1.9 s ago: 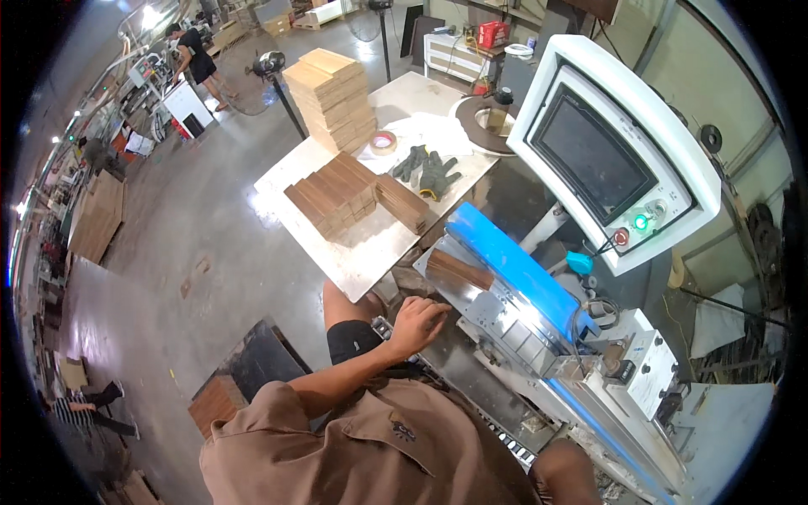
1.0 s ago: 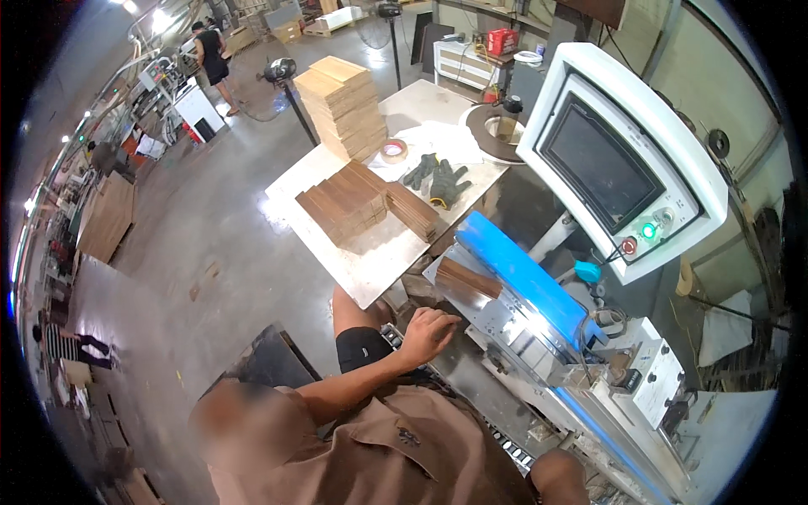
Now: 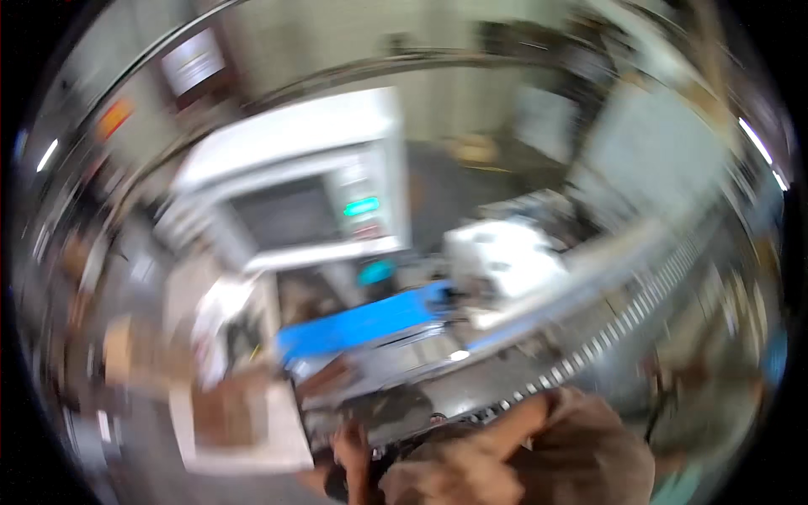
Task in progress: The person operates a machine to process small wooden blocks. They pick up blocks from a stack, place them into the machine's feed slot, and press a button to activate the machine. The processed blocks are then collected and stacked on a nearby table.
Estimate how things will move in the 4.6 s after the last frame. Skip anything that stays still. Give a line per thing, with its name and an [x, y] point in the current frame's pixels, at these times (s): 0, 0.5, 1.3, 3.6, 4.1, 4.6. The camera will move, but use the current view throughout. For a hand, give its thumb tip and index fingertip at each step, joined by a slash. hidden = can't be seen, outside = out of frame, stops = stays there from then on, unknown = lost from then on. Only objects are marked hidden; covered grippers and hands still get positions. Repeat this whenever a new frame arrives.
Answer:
left hand: [360, 427]/[352, 420] [420, 389]/[420, 375] [343, 373]/[333, 350] unknown
right hand: outside [396, 431]/[387, 417] [461, 357]/[460, 348] unknown

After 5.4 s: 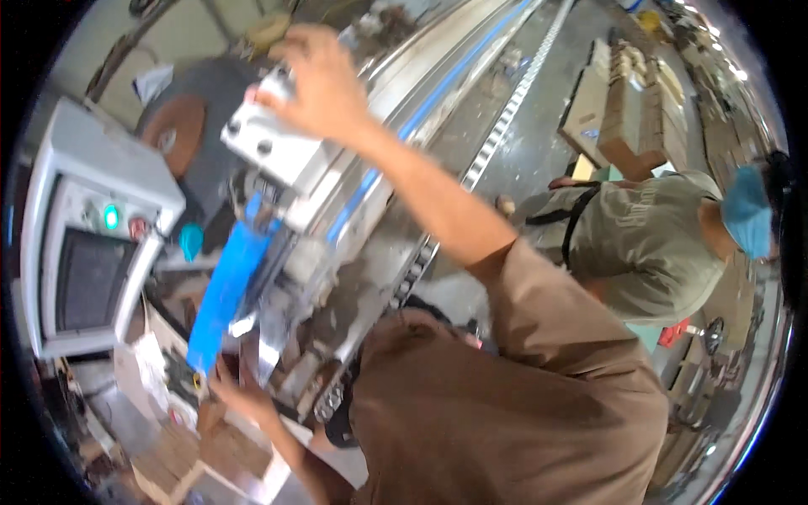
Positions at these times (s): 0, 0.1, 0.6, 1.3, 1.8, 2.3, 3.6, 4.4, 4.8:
small brown wooden block: [240, 360] [243, 346] [290, 257] [295, 254] hidden hidden hidden hidden hidden
small brown wooden block: hidden hidden [240, 361] [240, 361] [240, 361] [244, 354] [291, 253] hidden hidden
left hand: [240, 362]/[218, 352] [259, 344]/[239, 332] [295, 267]/[286, 252] [301, 276]/[299, 251] [288, 254]/[284, 251] [246, 365]/[230, 361] [302, 277]/[299, 254] [268, 337]/[250, 330] [254, 357]/[235, 346]
right hand: [252, 102]/[280, 54] [261, 94]/[288, 54] [268, 98]/[283, 65] [269, 112]/[289, 80] [259, 109]/[280, 74] [265, 110]/[288, 67] [274, 110]/[295, 64] [274, 108]/[298, 54] [275, 109]/[297, 55]

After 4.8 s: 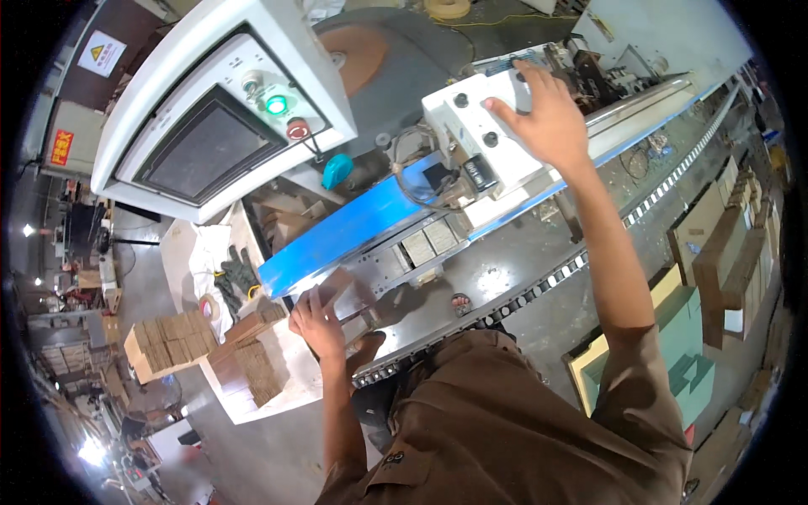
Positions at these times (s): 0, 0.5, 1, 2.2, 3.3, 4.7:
small brown wooden block: [324, 292] [413, 229] [406, 251] hidden hidden hidden
small brown wooden block: hidden [323, 299] [323, 299] hidden [410, 234] hidden
left hand: [331, 303]/[319, 286] [404, 250]/[408, 233] [395, 270]/[403, 251] [328, 306]/[306, 303] [402, 254]/[404, 239] [386, 263]/[376, 252]
right hand: [491, 103]/[525, 64] [490, 104]/[524, 67] [487, 119]/[518, 74] [485, 121]/[514, 80] [490, 110]/[514, 71] [528, 83]/[539, 48]

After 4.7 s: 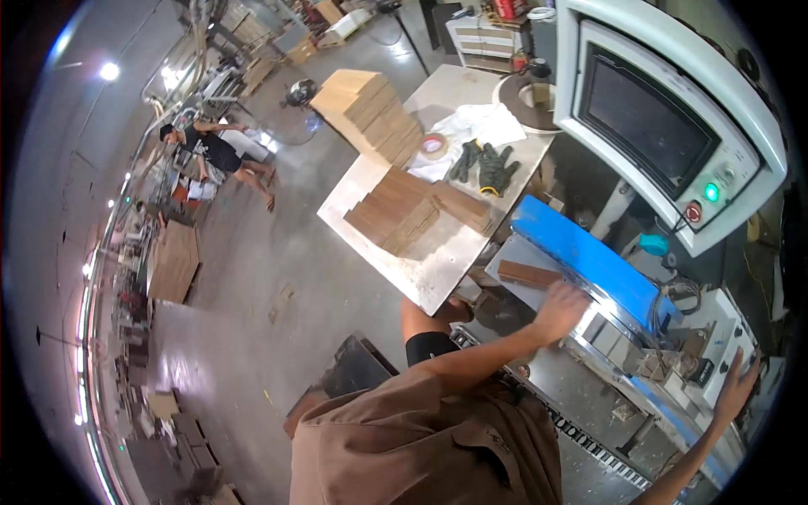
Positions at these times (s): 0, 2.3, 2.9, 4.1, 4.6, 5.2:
small brown wooden block: [530, 274] [582, 320] [583, 302] hidden hidden hidden
left hand: [580, 313]/[587, 300] [569, 328]/[581, 311] [572, 315]/[590, 305] [590, 326]/[598, 310] [587, 333]/[597, 318] [581, 323]/[591, 308]
right hand: [740, 357]/[760, 350] [739, 348]/[757, 354] [733, 351]/[749, 357] [736, 313]/[752, 325] [731, 303]/[750, 316] [726, 286]/[752, 302]

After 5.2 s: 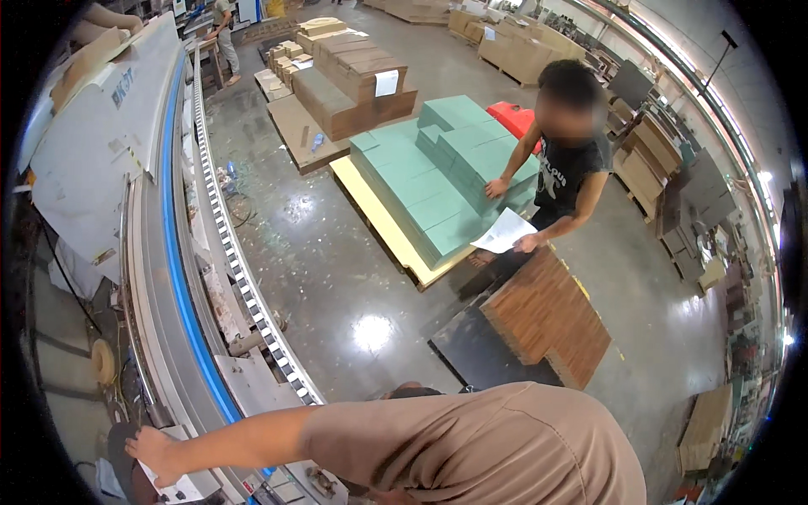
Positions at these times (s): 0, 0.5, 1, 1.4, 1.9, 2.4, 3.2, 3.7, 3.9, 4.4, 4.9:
small brown wooden block: hidden hidden hidden hidden hidden hidden [329, 504] [288, 494] [287, 492] [281, 492] [291, 500]
left hand: [313, 502]/outside outside outside outside outside outside outside [308, 501]/[292, 497] [309, 504]/[293, 497] [286, 484]/[277, 481] outside

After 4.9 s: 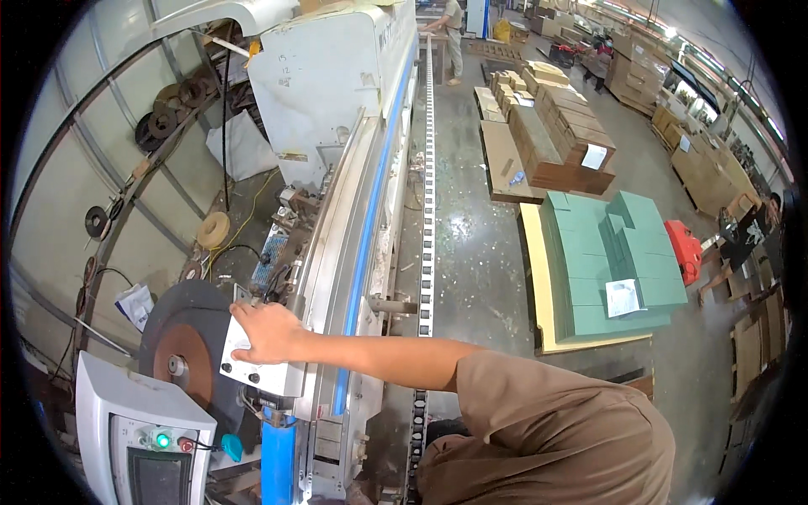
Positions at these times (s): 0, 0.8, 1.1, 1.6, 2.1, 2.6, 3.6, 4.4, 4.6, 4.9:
small brown wooden block: [312, 442] [313, 459] [312, 449] [310, 446] [309, 449] [308, 448] [315, 436] [319, 421] [319, 424] [321, 434]
left hand: [330, 495]/[315, 499] [323, 463]/[308, 459] [321, 452]/[305, 448] [323, 456]/[311, 447] [321, 465]/[306, 448] [317, 464]/[310, 453] [323, 443]/[315, 432] [322, 441]/[312, 434] [326, 441]/[315, 430] [327, 431]/[318, 422]
right hand: [240, 354]/[239, 306] [240, 353]/[241, 304] [239, 350]/[241, 304] [240, 350]/[240, 301] [252, 298]/[256, 237] [229, 311]/[221, 262] [231, 380]/[232, 343] [237, 374]/[237, 344] [239, 374]/[238, 343] [236, 383]/[239, 353]

